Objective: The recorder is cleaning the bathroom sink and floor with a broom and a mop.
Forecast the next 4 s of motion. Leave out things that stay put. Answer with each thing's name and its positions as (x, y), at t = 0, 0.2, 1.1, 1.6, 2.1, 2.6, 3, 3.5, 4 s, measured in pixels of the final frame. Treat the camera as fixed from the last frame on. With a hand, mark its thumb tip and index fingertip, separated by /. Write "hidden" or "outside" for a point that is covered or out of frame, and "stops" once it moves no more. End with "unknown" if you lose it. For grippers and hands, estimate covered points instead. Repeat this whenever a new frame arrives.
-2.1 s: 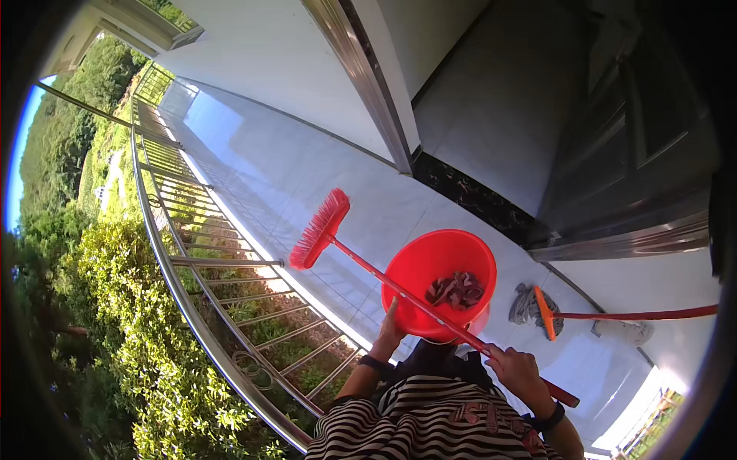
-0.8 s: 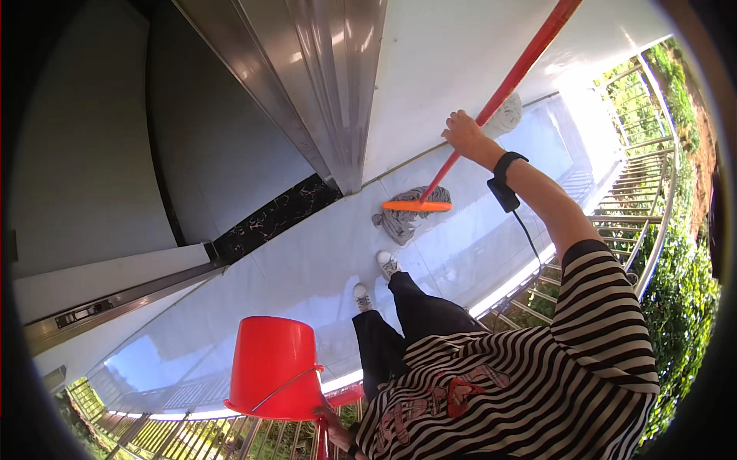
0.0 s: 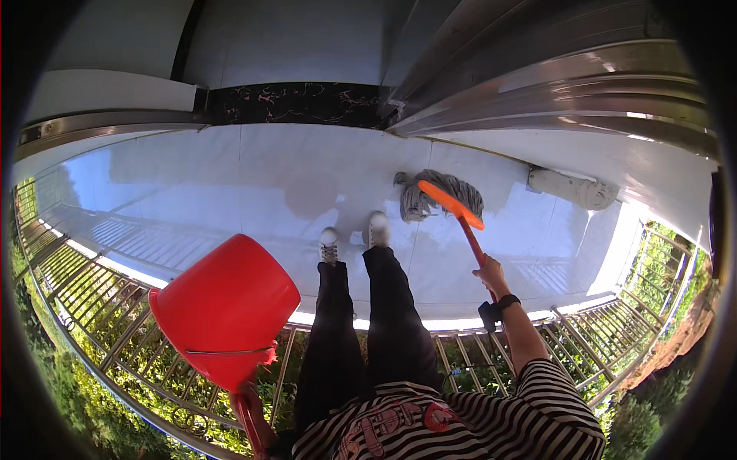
red broom: (250, 420) (255, 408) (250, 372) (241, 304) (226, 222) (255, 202) (235, 232) (225, 227) (227, 231)
red plastic bucket: (227, 308) (243, 302) (225, 285) (208, 246) (231, 172) (267, 155) (291, 156) stops
string mop with orange head and red handle: (474, 247) (499, 268) (515, 340) (484, 267) (404, 117) (319, 188) (333, 166) (288, 93) (324, 57)
left hand: (233, 386)/(240, 377) (244, 375)/(249, 366) (228, 348)/(231, 329) (227, 292)/(227, 292) (242, 215)/(237, 212) (265, 196)/(265, 197) (238, 226)/(247, 229) (217, 219)/(231, 222) (223, 224)/(234, 226)
right hand: (481, 277)/(488, 263) (510, 313)/(523, 290) (515, 402)/(519, 394) (508, 385)/(525, 339) outside/(462, 408) (312, 313)/(347, 251) (316, 176)/(305, 160) (264, 83)/(272, 80) (307, 52)/(314, 48)

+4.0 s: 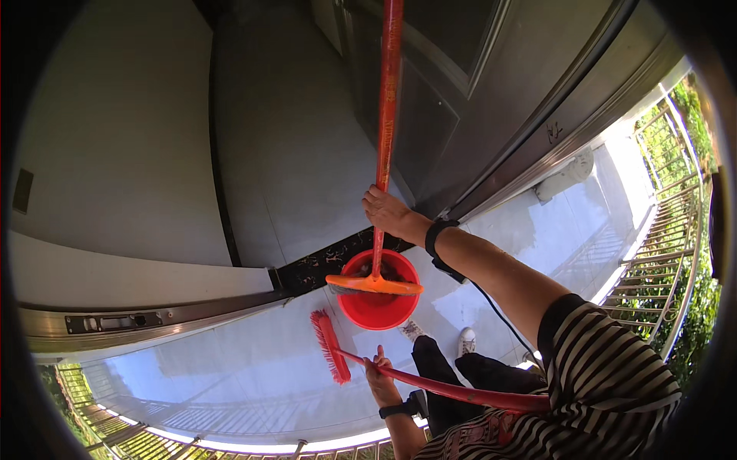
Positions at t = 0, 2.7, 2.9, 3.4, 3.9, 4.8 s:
red broom: (368, 365) (595, 315) (577, 304) (572, 360) (618, 359) (627, 356)
string mop with orange head and red handle: (380, 213) (350, 192) stops
left hand: (364, 361)/(372, 359) (563, 308)/(571, 314) (541, 294)/(545, 300) (565, 375)/(564, 381) (599, 366)/(597, 371) (607, 364)/(606, 368)

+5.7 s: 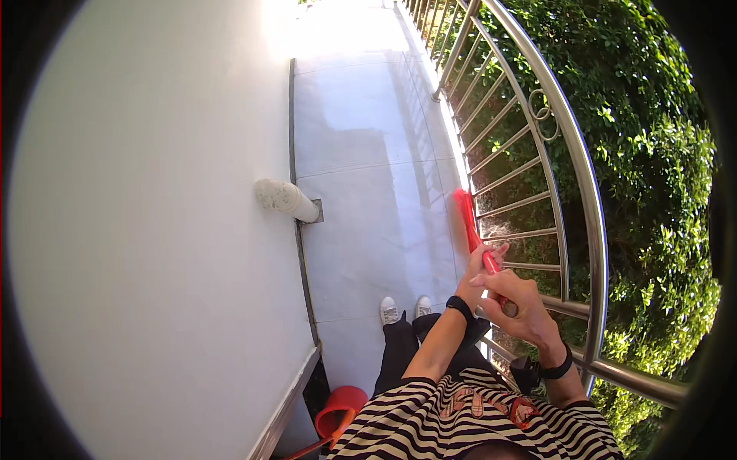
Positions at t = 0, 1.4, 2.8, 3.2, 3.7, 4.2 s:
red broom: (479, 247) (445, 93) (421, 79) (446, 134) (402, 240) (431, 138)
left hand: (493, 247)/(499, 248) (457, 121)/(459, 125) (425, 105)/(423, 109) (448, 183)/(445, 186) (380, 311)/(372, 312) (412, 175)/(407, 179)
right hand: (493, 306)/(487, 289) (526, 96)/(524, 70) (450, 95)/(449, 96) (471, 211)/(471, 209) (369, 353)/(371, 355) (389, 195)/(396, 201)

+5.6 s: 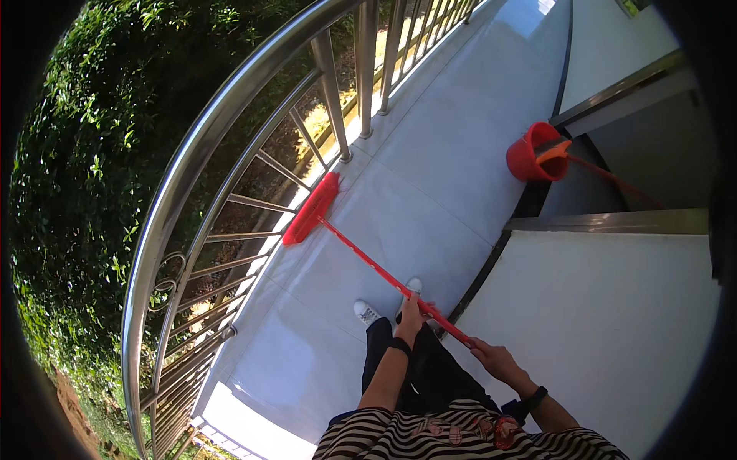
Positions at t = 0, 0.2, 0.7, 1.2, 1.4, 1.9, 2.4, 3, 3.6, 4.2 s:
red broom: (374, 266) (381, 259) (462, 226) (501, 235) (499, 214) (493, 94) (513, 121) (526, 56) (538, 63) (547, 39)
left hand: (416, 293)/(425, 301) (420, 292)/(428, 301) (474, 312)/(475, 318) (410, 232)/(407, 235) (380, 167)/(378, 173) outside outside outside outside outside
right hand: (477, 355)/(476, 344) (484, 354)/(483, 342) (509, 350)/(513, 335) (529, 365)/(532, 354) (536, 332)/(538, 323) (535, 179)/(534, 177) (564, 215)/(560, 215) (563, 116)/(562, 120) (560, 111)/(557, 114) (582, 77)/(582, 83)

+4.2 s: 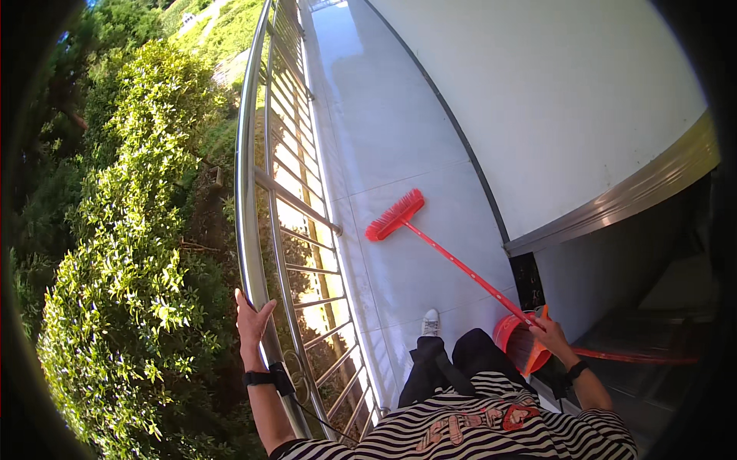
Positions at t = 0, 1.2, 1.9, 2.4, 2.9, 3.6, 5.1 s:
red broom: (451, 259) (387, 130) (350, 79) (356, 94) (424, 88) (466, 170) (443, 189)
left hand: (274, 306)/(240, 286) (264, 252)/(244, 255) (260, 155)/(236, 150) (261, 112)/(239, 113) (264, 109)/(251, 89) (458, 156)/(455, 156) (420, 97)/(418, 107)
right hand: (533, 330)/(534, 319) (468, 156)/(467, 151) (402, 86)/(400, 86) (406, 114)/(410, 112) (429, 120)/(422, 129) (493, 217)/(489, 214) (508, 362)/(497, 359)

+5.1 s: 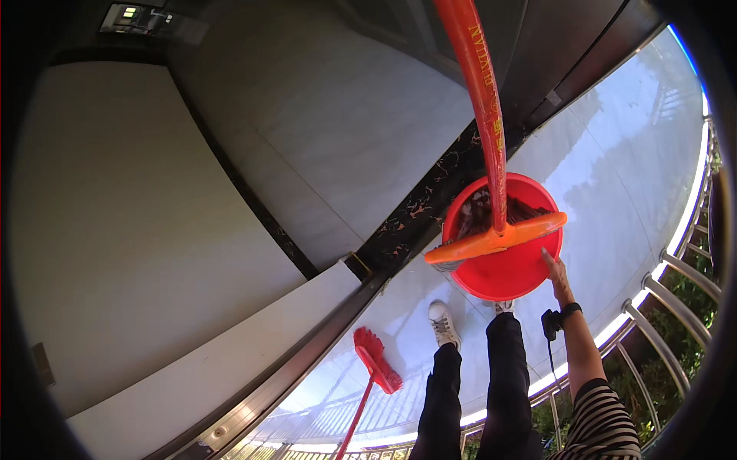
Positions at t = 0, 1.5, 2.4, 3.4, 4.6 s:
red broom: (359, 412) (357, 421) (355, 432) stops
string mop with orange head and red handle: (495, 167) (495, 167) (563, 290) (565, 310) (644, 300)
right hand: (547, 251)/(543, 251) (481, 301)/(479, 308) (552, 280)/(553, 260) (573, 311)/(606, 311) (686, 293)/(677, 294)

